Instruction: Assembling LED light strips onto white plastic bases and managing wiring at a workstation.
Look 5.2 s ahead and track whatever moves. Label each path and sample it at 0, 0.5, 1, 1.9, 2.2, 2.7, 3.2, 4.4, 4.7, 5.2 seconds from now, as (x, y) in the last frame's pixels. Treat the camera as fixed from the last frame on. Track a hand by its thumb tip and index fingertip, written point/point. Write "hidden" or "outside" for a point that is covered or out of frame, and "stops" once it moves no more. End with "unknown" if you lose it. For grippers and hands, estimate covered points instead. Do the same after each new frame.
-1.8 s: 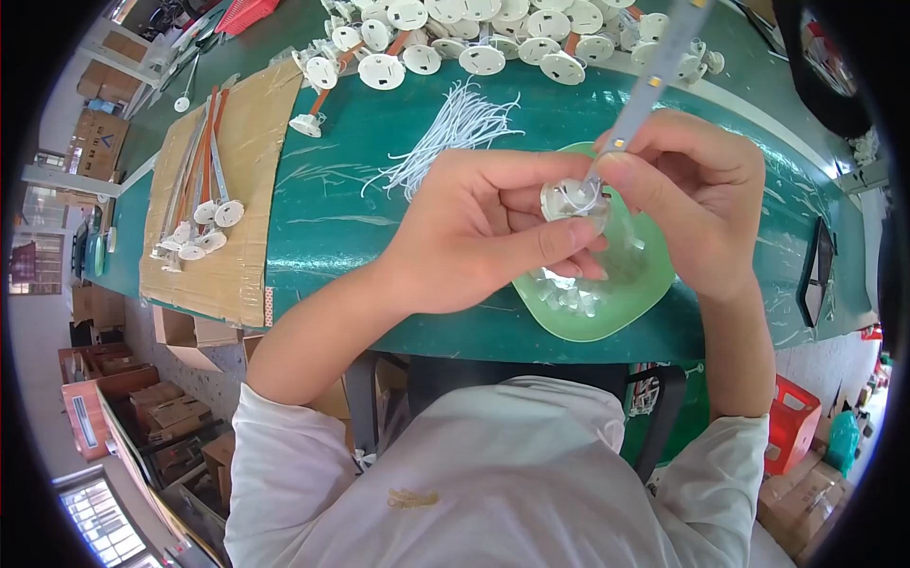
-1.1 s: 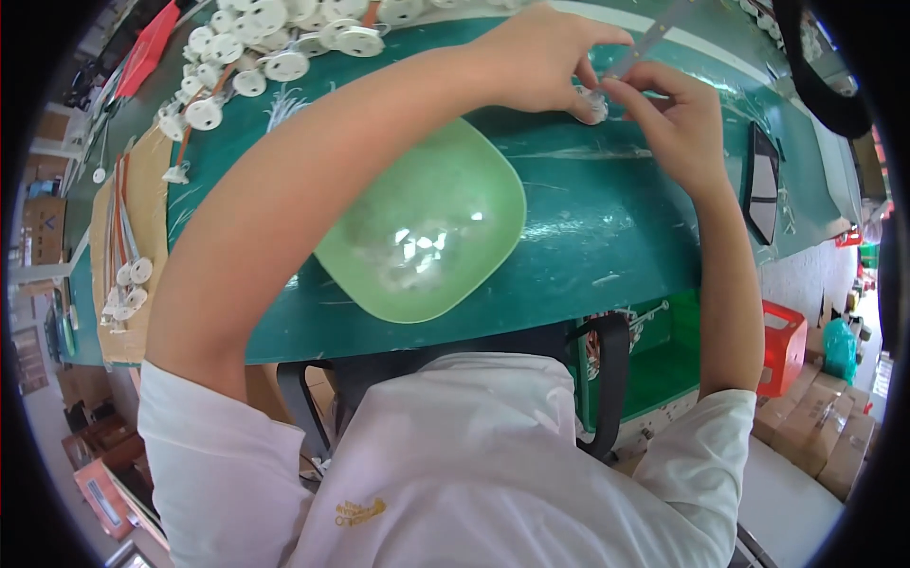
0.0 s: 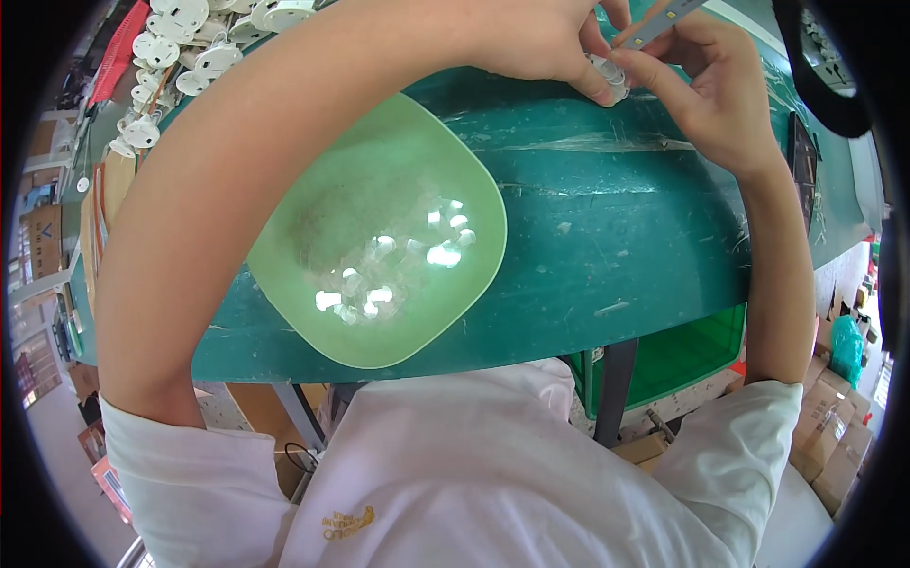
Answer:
LED strip on white round base: (640, 35) (610, 42) (604, 35) (612, 30) (617, 28) (628, 29) (629, 17) (639, 12) stops
left hand: (617, 89)/(610, 39) (603, 92)/(582, 41) (621, 103)/(632, 62) (609, 91)/(600, 56) (624, 94)/(599, 60) (621, 69)/(585, 56) (624, 76)/(581, 57) (610, 90)/(569, 59) (618, 86)/(566, 53) (607, 86)/(568, 54)
right hand: (615, 78)/(615, 33) (633, 94)/(635, 80) (622, 74)/(624, 71) (629, 88)/(622, 75) (634, 75)/(633, 63) (641, 65)/(634, 60) (656, 52)/(655, 45) (643, 73)/(641, 58) (634, 69)/(635, 59) (638, 53)/(635, 55)

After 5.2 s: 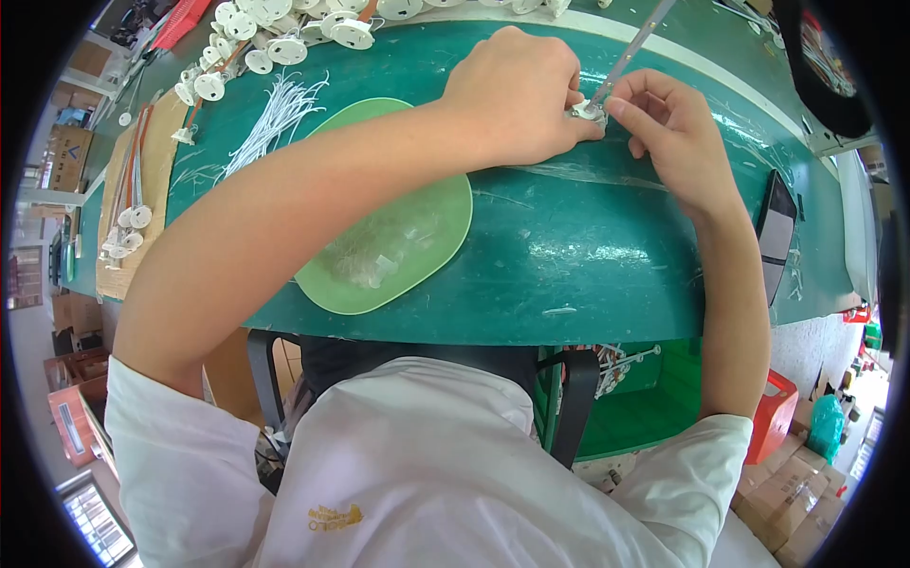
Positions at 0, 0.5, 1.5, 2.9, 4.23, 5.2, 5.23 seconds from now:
LED strip on white round base: (620, 67) (613, 64) (613, 69) (608, 77) (699, 53) hidden hidden
left hand: (587, 129)/(560, 100) (588, 130)/(563, 99) (589, 135)/(562, 102) (576, 123)/(576, 97) (641, 143)/(635, 106) unknown
right hand: (615, 103)/(615, 104) (692, 56)/(683, 118) (682, 88)/(676, 142) (606, 112)/(607, 97) (679, 71)/(668, 61) unknown

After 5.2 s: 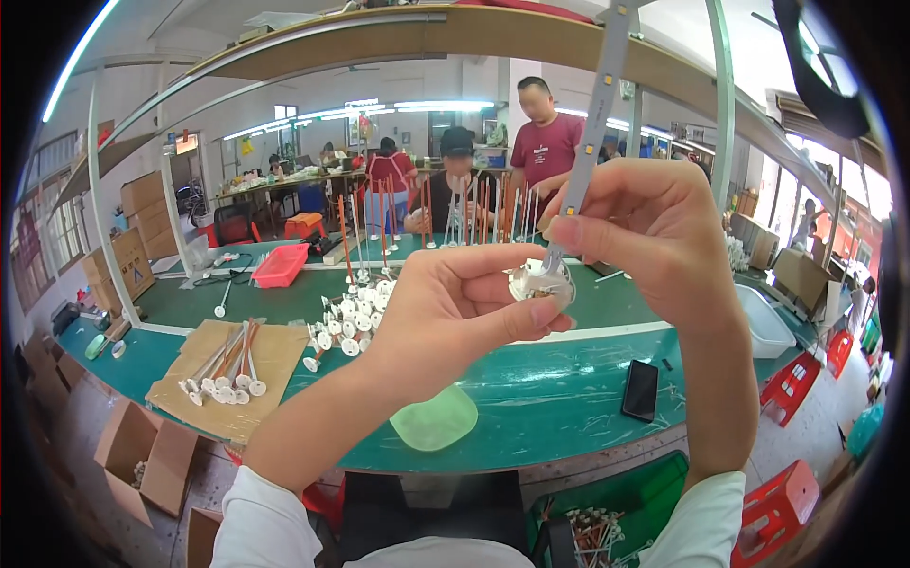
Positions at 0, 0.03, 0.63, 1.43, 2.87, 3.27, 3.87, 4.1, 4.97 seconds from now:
LED strip on white round base: (583, 168) (584, 167) (590, 176) (545, 189) (590, 208) (597, 193) (583, 191) hidden hidden
left hand: (554, 310)/(558, 253) (553, 310)/(557, 252) (537, 313)/(538, 264) (502, 313)/(503, 265) unknown
right hand: (562, 231)/(568, 216) (563, 231)/(568, 216) (558, 241)/(550, 218) (519, 240)/(519, 231) (579, 209)/(583, 209) (585, 200)/(589, 204) (584, 195)/(591, 199) (573, 181)/(581, 179) (454, 271)/(463, 273)

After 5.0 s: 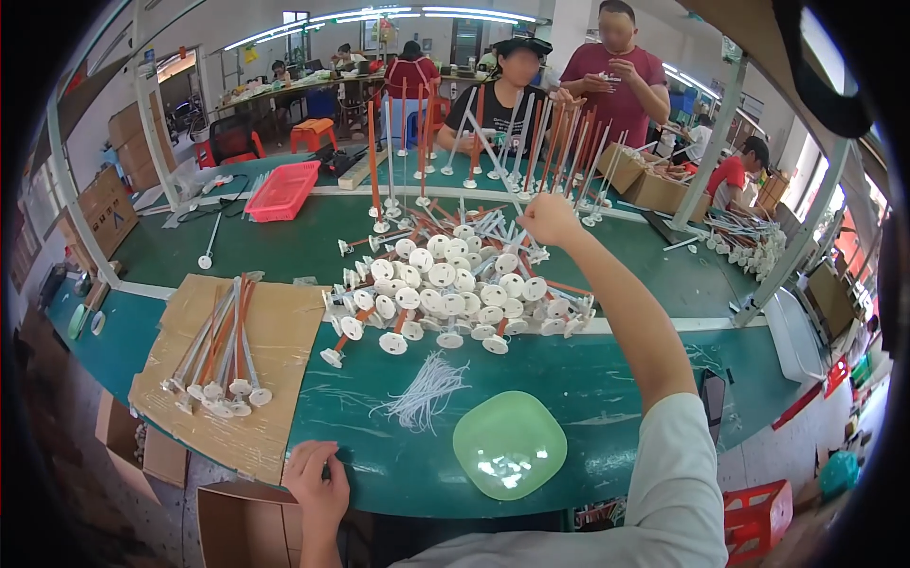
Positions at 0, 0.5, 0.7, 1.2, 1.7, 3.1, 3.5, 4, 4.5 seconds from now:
LED strip on white round base: (500, 170) (579, 225) (560, 225) (585, 242) (568, 258) (556, 354) (570, 237) (512, 222) (501, 222)
left hand: (332, 455)/(334, 449) (407, 391)/(415, 369) (513, 356)/(521, 322) (541, 376)/(556, 327) (546, 386)/(561, 340) (535, 370)/(547, 337) (540, 365)/(552, 325) (529, 353)/(525, 302) (530, 349)/(518, 315)
right hand: (526, 221)/(536, 224) (557, 283)/(550, 293) (545, 295)/(534, 302) (570, 284)/(557, 291) (561, 287)/(552, 299) (573, 373)/(581, 356) (553, 293)/(553, 265) (544, 338)/(553, 334) (546, 335)/(550, 330)

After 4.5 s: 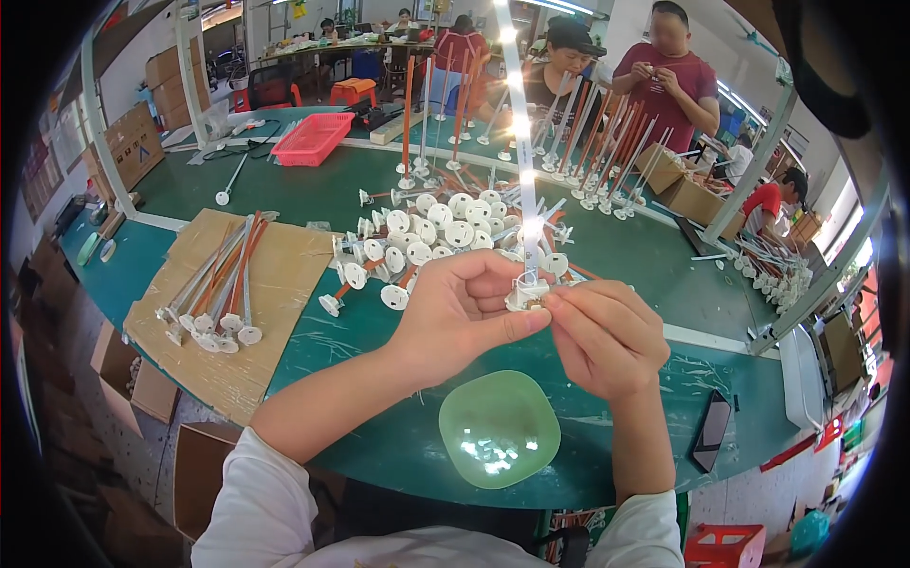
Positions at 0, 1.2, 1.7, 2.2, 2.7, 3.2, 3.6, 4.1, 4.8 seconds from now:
LED strip on white round base: (526, 173) (600, 256) (594, 262) (601, 246) (484, 154) (413, 165) (455, 161) (484, 187) (475, 220)
small clear plastic tab: hidden hidden hidden hidden hidden hidden (495, 445) (509, 385) (494, 400)
left hand: (538, 319)/(530, 280) (558, 338)/(568, 307) (557, 342)/(569, 311) (562, 336)/(574, 312) (493, 306)/(506, 280) (490, 341)/(505, 303) (511, 349)/(519, 301) (543, 329)/(551, 288) (516, 335)/(534, 287)
right hand: (558, 307)/(564, 300) (586, 287)/(583, 275) (584, 287)/(582, 277) (587, 280)/(581, 270) (505, 441)/(491, 422) (507, 452)/(497, 446) (509, 450)/(506, 444) (523, 394)/(523, 384) (510, 402)/(512, 394)

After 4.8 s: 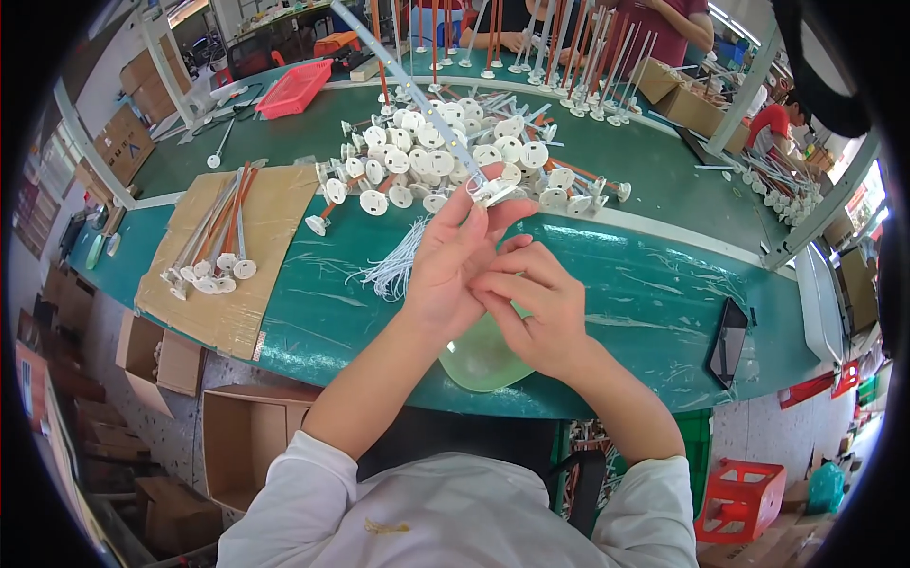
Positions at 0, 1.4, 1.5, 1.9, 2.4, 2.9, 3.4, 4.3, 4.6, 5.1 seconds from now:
LED strip on white round base: (419, 102) (360, 298) (372, 318) (387, 357) (398, 332) (401, 269) (194, 236) stops
small clear plastic tab: (469, 287) (497, 465) (500, 474) (504, 463) (490, 425) hidden hidden hidden hidden hidden
LED strip on white round base: hidden hidden hidden hidden hidden hidden hidden (488, 131) (487, 55) (535, 107)
left hand: (475, 206)/(496, 165) (423, 452)/(471, 381) (429, 461)/(476, 388) (458, 468)/(484, 397) (472, 436)/(499, 379) (446, 390)/(470, 343) (185, 263)/(179, 260) (182, 271)/(173, 258) (196, 280)/(199, 268) (497, 268)/(514, 225)
right hand: (488, 290)/(486, 278) (502, 459)/(516, 462) (511, 466)/(522, 471) (517, 460)/(531, 467) (510, 424)/(515, 422) (510, 419)/(517, 406) (642, 351)/(642, 344) (527, 141)/(506, 132) (544, 133)/(540, 111) (515, 264)/(528, 249)

